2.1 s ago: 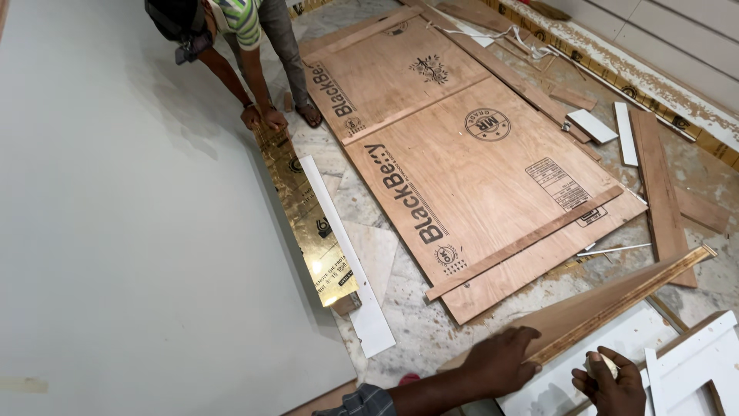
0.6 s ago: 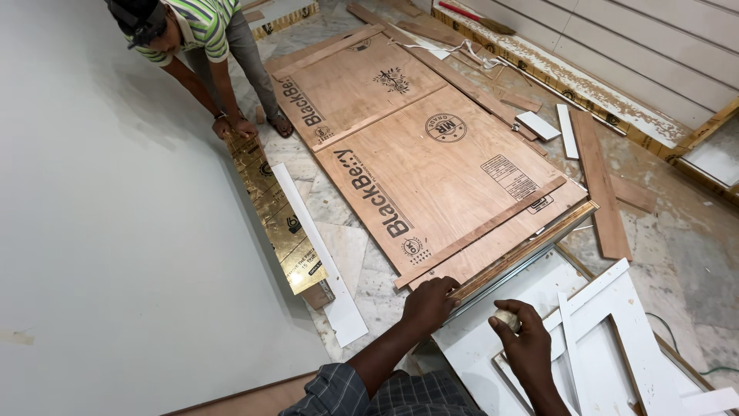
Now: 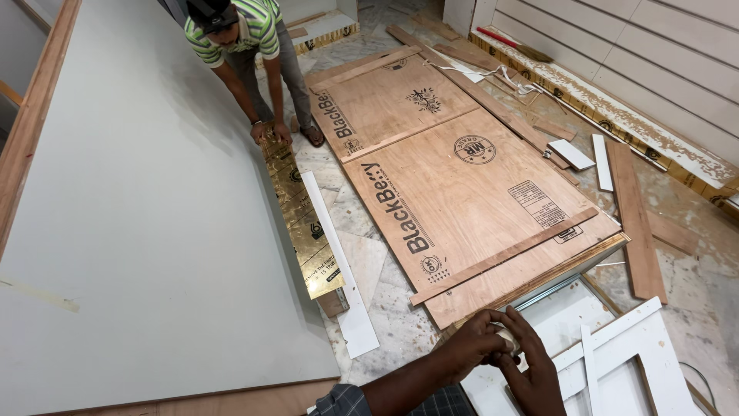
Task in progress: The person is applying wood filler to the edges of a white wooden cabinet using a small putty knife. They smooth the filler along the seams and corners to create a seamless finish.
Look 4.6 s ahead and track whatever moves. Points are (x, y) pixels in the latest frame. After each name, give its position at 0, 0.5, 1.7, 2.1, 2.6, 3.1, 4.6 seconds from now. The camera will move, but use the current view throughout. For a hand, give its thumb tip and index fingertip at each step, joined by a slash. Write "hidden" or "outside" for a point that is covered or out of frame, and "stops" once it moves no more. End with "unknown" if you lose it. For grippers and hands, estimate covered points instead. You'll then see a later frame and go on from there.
ball of crumpled masking tape: (505, 337) (498, 330) (497, 334) (538, 365) outside outside outside
left hand: (505, 343)/(506, 324) (503, 313)/(500, 308) (505, 310)/(505, 314) (547, 356)/(548, 354) outside outside outside
right hand: (497, 352)/(503, 313) (486, 339)/(495, 306) (482, 337)/(497, 313) (520, 367)/(553, 335) outside outside outside

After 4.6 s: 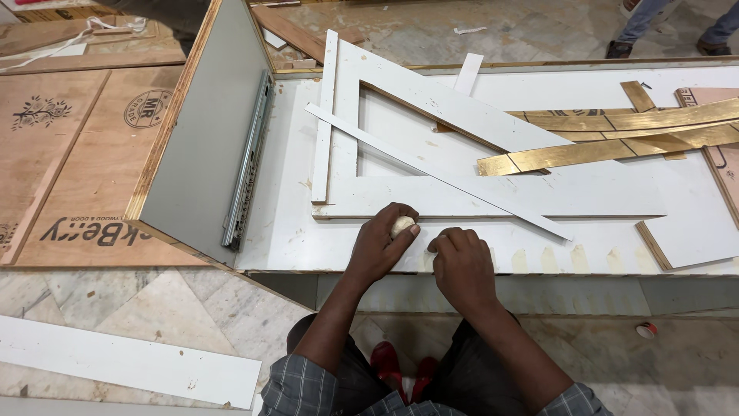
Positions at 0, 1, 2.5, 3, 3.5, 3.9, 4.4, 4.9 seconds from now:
left hand: (416, 227)/(413, 218) (414, 230)/(410, 219) (407, 225)/(403, 214) (418, 222)/(414, 212) (415, 225)/(416, 215) (404, 215)/(407, 213) stops
right hand: (440, 254)/(433, 249) (459, 246)/(449, 233) (429, 280)/(432, 272) (736, 151)/(730, 122) (434, 258)/(426, 249) (436, 247)/(424, 240) (434, 253)/(424, 248) (424, 255)/(426, 248)

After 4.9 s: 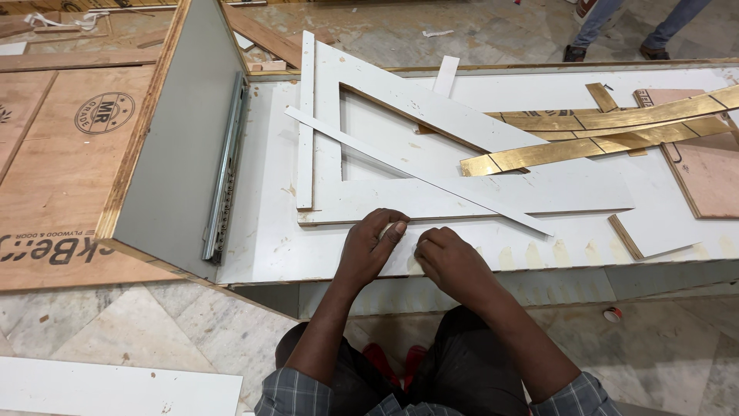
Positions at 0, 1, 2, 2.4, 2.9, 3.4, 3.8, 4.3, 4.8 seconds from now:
ball of crumpled masking tape: (388, 231) (388, 231) (394, 231) (394, 228) (424, 254) (432, 264) (446, 291) (464, 281) (480, 266)
strip of masking tape: (415, 262) (416, 283) (388, 330) (378, 348) (444, 265) (453, 255) (471, 281) (482, 280) hidden
left hand: (404, 222)/(405, 221) (405, 223)/(405, 224) (395, 218)/(407, 218) (392, 224)/(407, 216) (417, 248)/(438, 235) (444, 264)/(449, 245) (435, 268)/(450, 272) (431, 268)/(430, 241) unknown
right hand: (419, 260)/(421, 253) (416, 288)/(416, 280) (420, 315)/(411, 298) (397, 356)/(399, 351) (451, 266)/(460, 261) (455, 260)/(462, 260) (472, 291)/(467, 277) (500, 306)/(508, 283) (489, 274)/(483, 272)

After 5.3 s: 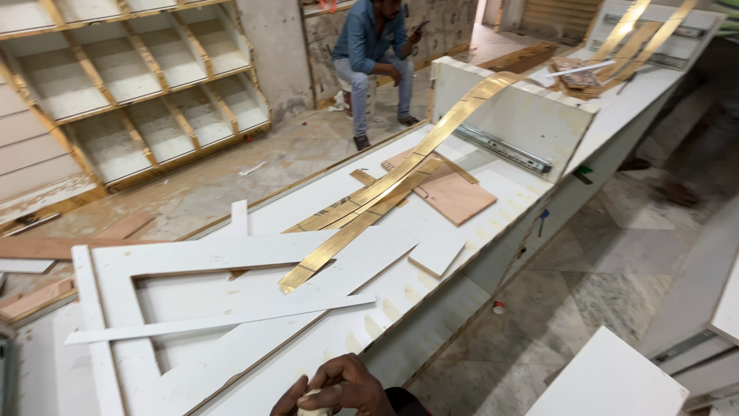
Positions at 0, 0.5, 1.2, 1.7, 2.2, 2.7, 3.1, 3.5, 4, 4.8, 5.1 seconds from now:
ball of crumpled masking tape: (312, 404) (314, 412) (256, 396) (260, 392) (262, 370) (256, 373) (259, 374) (256, 377) (263, 377) (271, 369) (255, 382)
left hand: (302, 385)/(295, 369) outside/(305, 383) (244, 370)/(257, 384) (273, 378)/(267, 375) (279, 349)/(263, 336) (271, 362)/(254, 349) (276, 374)/(259, 357) (266, 377)/(252, 360) (276, 375)/(264, 356) (276, 372)/(277, 352) (264, 377)/(265, 360)
right hand: (317, 409)/(306, 400) (317, 413)/(298, 382) (304, 374)/(295, 375) (308, 384)/(304, 375) (297, 384)/(307, 378) (299, 389)/(302, 376) (303, 388)/(302, 379) (302, 398)/(295, 380) (302, 410)/(303, 399) outside outside

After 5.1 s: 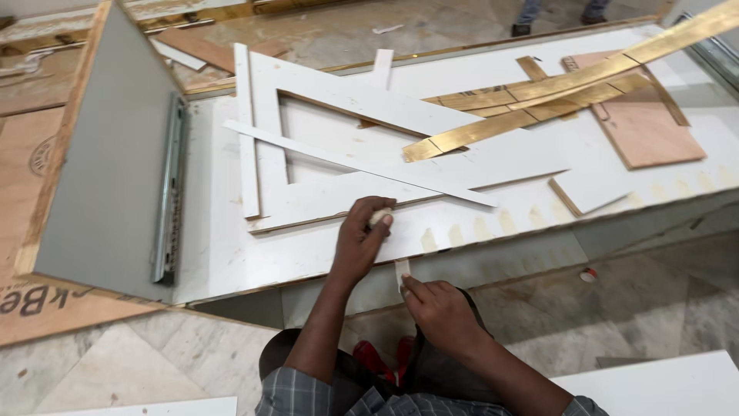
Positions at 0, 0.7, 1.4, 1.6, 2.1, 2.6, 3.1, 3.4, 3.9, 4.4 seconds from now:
ball of crumpled masking tape: (380, 218) (380, 217) (387, 221) (385, 220) (380, 217) (382, 216) (382, 214) (378, 214) (372, 223) (417, 218)
strip of masking tape: (403, 273) (367, 331) (414, 214) (411, 211) (405, 206) hidden hidden hidden hidden hidden
left hand: (389, 217)/(393, 204) (381, 224)/(391, 205) (390, 217)/(399, 208) (401, 232)/(397, 208) (371, 209)/(381, 202) (367, 201)/(375, 199) (385, 216)/(388, 201) (368, 208)/(389, 198) (390, 215)/(389, 222) (427, 215)/(437, 209)
right hand: (415, 304)/(407, 287) (394, 323)/(394, 320) (404, 220)/(422, 208) (404, 215)/(423, 205) (397, 209)/(405, 205) (382, 227)/(396, 212) (391, 229)/(396, 208) (418, 213)/(412, 195) (452, 229)/(439, 222) (444, 227)/(440, 226)

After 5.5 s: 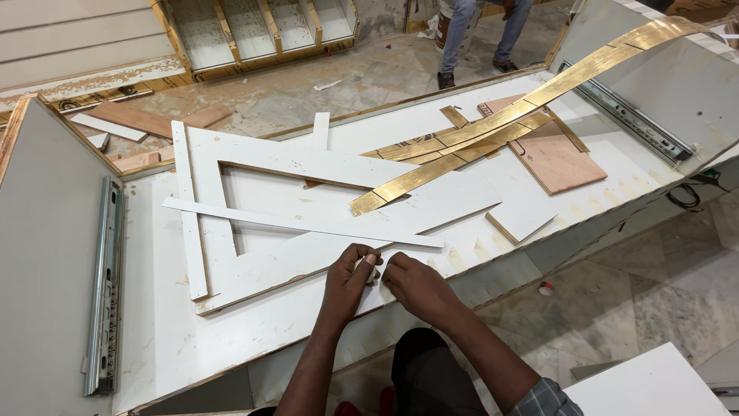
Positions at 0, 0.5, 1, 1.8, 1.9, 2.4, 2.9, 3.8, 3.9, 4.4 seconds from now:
strip of masking tape: hidden (386, 298) (387, 295) (389, 315) (385, 314) (391, 315) (390, 298) (389, 265) (389, 263) (384, 268)
left hand: (371, 257)/(377, 259) (377, 267)/(378, 261) (383, 275)/(386, 261) (374, 259)/(384, 255) (373, 255)/(384, 261) (374, 257)/(380, 265) (366, 260)/(379, 263) (390, 277)/(380, 242) (396, 287)/(380, 247) (361, 256)/(376, 248)
right hand: (388, 286)/(388, 280) (394, 301)/(390, 293) (392, 300)/(387, 290) (399, 337)/(391, 327) (396, 334)/(387, 323) (401, 337)/(395, 330) (394, 372)/(390, 368) (404, 272)/(405, 261) (402, 273)/(403, 260) (395, 278)/(395, 266)

